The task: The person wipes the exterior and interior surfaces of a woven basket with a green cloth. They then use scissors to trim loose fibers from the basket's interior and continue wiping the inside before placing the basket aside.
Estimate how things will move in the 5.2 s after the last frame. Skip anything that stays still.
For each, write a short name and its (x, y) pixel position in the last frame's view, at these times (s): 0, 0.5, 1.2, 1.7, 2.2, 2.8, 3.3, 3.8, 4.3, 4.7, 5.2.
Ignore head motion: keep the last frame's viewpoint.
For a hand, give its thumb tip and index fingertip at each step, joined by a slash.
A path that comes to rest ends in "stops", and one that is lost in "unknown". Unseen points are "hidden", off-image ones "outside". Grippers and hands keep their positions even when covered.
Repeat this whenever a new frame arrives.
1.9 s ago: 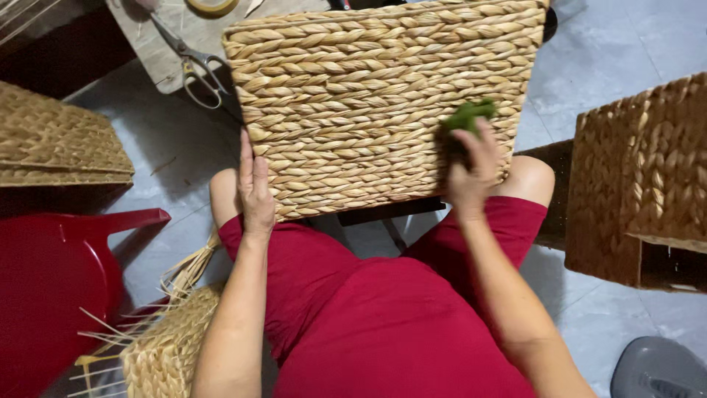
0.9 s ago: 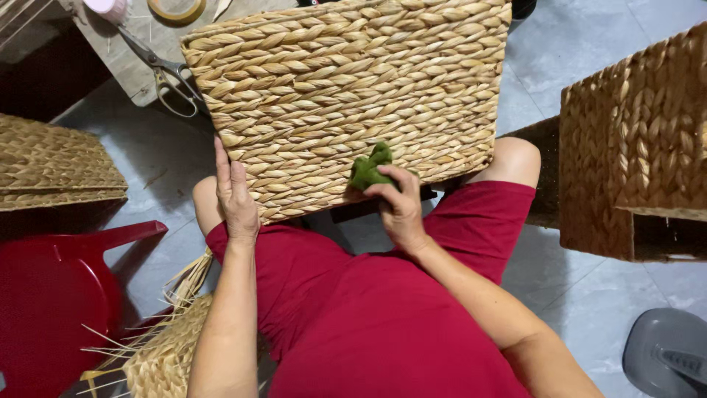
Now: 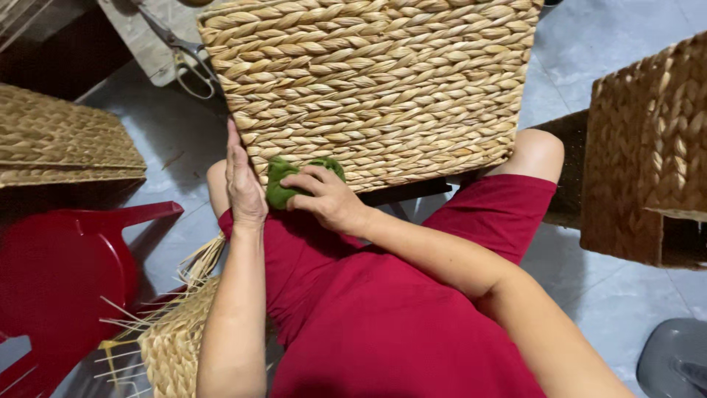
woven rectangular basket: (373, 88) (386, 83) (384, 80) (379, 92) (391, 107) (402, 123) (369, 103) (373, 98) (373, 108) (386, 113) (384, 116)
green cloth: (296, 180) (400, 163) (405, 143) (555, 71) (532, 125) (537, 121) (541, 116) (533, 114) (518, 107) (316, 190) (410, 167)
left hand: (237, 145)/(237, 117) (243, 145)/(246, 118) (233, 142)/(245, 114) (221, 70)/(252, 67) (233, 108)/(272, 108) (158, 102)/(238, 101) (251, 172)/(264, 157) (269, 165)/(282, 144) (266, 174)/(260, 136) (265, 182)/(258, 146) (267, 193)/(258, 162)
right hand: (309, 205)/(294, 203) (409, 190)/(396, 183) (415, 166)/(405, 156) (551, 75)/(580, 44) (531, 106)/(537, 79) (557, 107)/(546, 88) (547, 118)/(549, 96) (538, 121)/(544, 95) (528, 112)/(541, 80) (331, 198)/(312, 184) (421, 167)/(403, 161)

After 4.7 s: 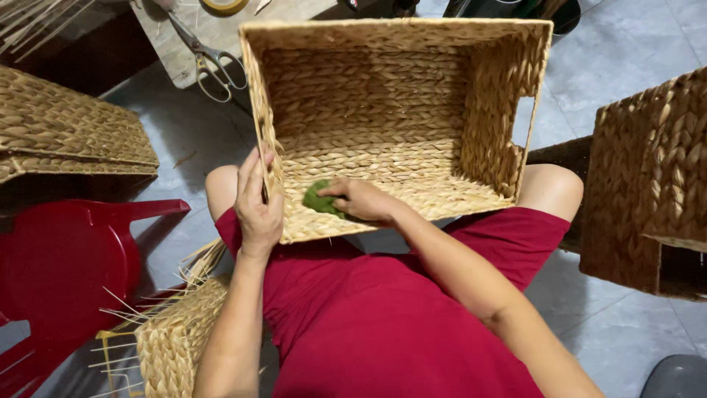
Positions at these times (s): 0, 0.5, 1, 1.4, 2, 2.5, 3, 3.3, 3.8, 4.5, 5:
woven rectangular basket: (395, 127) (390, 130) (386, 131) (393, 130) (388, 129) (383, 120) (381, 115) (386, 112) (378, 109) stops
green cloth: (323, 198) (411, 181) (369, 185) (382, 185) (426, 178) (332, 196) (368, 171) (360, 166) (348, 156) stops
metal scissors: (208, 57) (208, 57) (208, 57) (208, 57) (208, 57) (208, 57) (208, 57) (208, 57) (209, 60) (283, 133) (358, 143)
left hand: (274, 186)/(270, 151) (276, 196)/(269, 166) (277, 195)/(267, 166) (280, 195)/(271, 163) (281, 191)/(272, 162) (274, 188)/(263, 154) (278, 186)/(265, 154) (279, 170)/(264, 147) (216, 84)/(223, 87) (294, 178)/(288, 177) (299, 133)/(304, 133)
right hand: (337, 206)/(319, 192) (427, 182)/(410, 175) (393, 194)/(376, 181) (396, 185)/(387, 179) (453, 177)/(443, 171) (362, 197)/(348, 187) (397, 181)/(387, 167) (393, 179)/(391, 165) (376, 153)/(369, 145) (309, 172)/(308, 140) (360, 165)/(359, 160)

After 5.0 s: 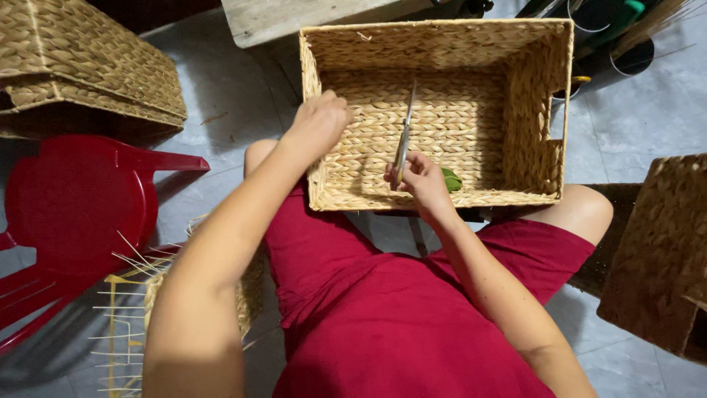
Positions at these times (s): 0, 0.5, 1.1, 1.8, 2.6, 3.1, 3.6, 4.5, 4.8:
metal scissors: (403, 144) (398, 175) (371, 174) (346, 161) (399, 153) (426, 131) (443, 101) (429, 31) (417, 12)
left hand: (344, 120)/(348, 121) (338, 125)/(337, 123) (335, 123)/(340, 119) (340, 122)/(345, 117) (341, 125)/(343, 123) (374, 98)/(374, 100) (362, 37)/(363, 44) (358, 52)/(360, 58) (359, 55)/(359, 61)
right hand: (397, 165)/(396, 159) (389, 189)/(405, 184) (375, 187)/(377, 176) (345, 155)/(345, 172) (394, 167)/(394, 166) (432, 154)/(428, 135) (455, 118)/(440, 103) (431, 42)/(422, 37) (420, 30)/(415, 23)

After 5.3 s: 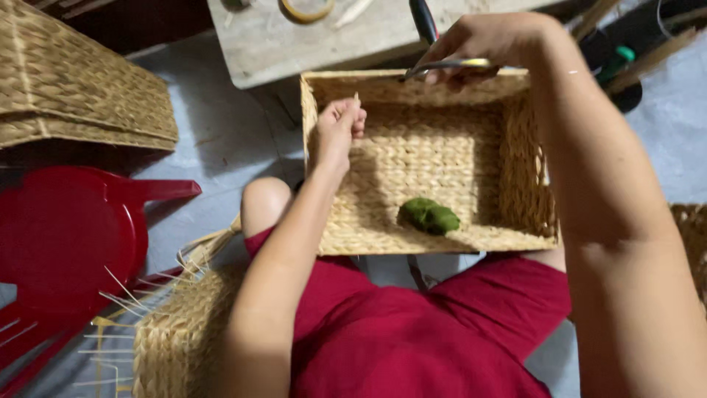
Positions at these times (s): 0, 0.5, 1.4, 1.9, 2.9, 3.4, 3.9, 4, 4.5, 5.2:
woven rectangular basket: (431, 163) (431, 163) (431, 163) (431, 163) (437, 173) (452, 191) (446, 186) (448, 187) (446, 185) (441, 191)
green cloth: (429, 217) (429, 217) (429, 217) (419, 214) (413, 218) (345, 232) (434, 224) (391, 225) (459, 232) (388, 241)
metal scissors: (440, 69) (593, 149) (243, 160) (253, 73) (271, 66) stops
left hand: (355, 99)/(357, 102) (226, 150)/(224, 143) (245, 151)/(255, 142) (256, 66)/(257, 57) (308, 156)/(297, 116) (309, 174)/(302, 133) stops
right hand: (429, 77)/(417, 72) (614, 164)/(596, 169) (418, 211)/(423, 187) (416, 224)/(418, 205) (412, 230)/(412, 202) (350, 239)/(339, 217) (440, 226)/(447, 221) (396, 228)/(403, 227) (469, 229)/(466, 225) (405, 246)/(389, 232)

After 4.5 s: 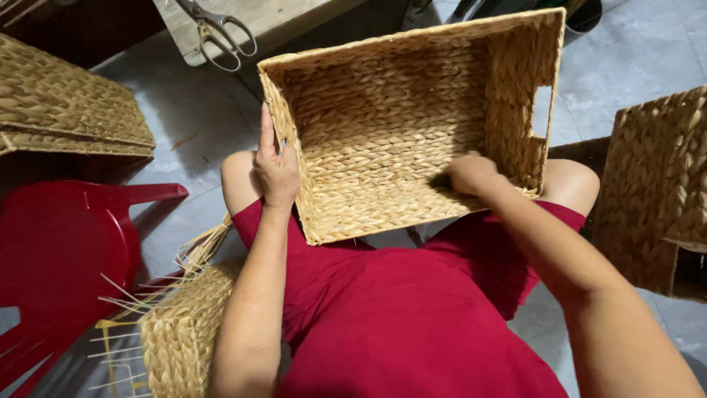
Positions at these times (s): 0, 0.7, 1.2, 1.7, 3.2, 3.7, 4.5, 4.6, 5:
woven rectangular basket: (415, 125) (411, 131) (408, 135) (410, 133) (400, 107) (397, 122) (387, 119) stops
green cloth: (444, 180) (374, 201) (343, 209) (442, 187) (357, 157) stops
metal scissors: (214, 27) (214, 27) (214, 27) (214, 27) (214, 27) (212, 45) (418, 163) (446, 169) (480, 192)
left hand: (286, 146)/(266, 104) (286, 145)/(265, 101) (285, 144)/(265, 101) (288, 145)/(267, 102) (262, 120)/(235, 84) (210, 47)/(218, 60) (373, 210)/(375, 205) (408, 223)/(405, 218) (471, 247)/(461, 241)
right hand: (454, 177)/(451, 175) (394, 205)/(376, 195) (356, 216)/(342, 206) (455, 183)/(441, 176) (385, 215)/(381, 193) (409, 218)/(401, 204) (415, 223)/(430, 185) (427, 223)/(446, 186) (471, 235)/(477, 204)

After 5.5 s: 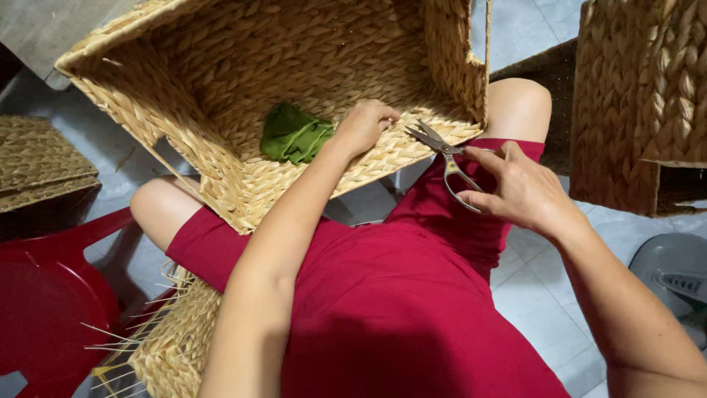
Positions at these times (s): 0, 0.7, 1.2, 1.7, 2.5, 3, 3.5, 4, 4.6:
metal scissors: (449, 157) (414, 147) (441, 149) (455, 147) (447, 142) (444, 131) (431, 128) (455, 142) (407, 141)
left hand: (390, 124)/(397, 115) (385, 126)/(387, 122) (375, 103)/(371, 102) (420, 110)/(416, 111) (404, 103)/(404, 101) (412, 109)/(409, 108) (412, 100)/(412, 103) (293, 142)/(293, 142) (220, 191)/(220, 176)
right hand: (464, 200)/(472, 147) (429, 172)/(426, 145) (460, 185)/(455, 139) (467, 179)/(474, 141) (459, 175)/(464, 136) (449, 168)/(460, 124) (436, 154)/(454, 138) (473, 164)/(468, 135) (421, 167)/(422, 135)

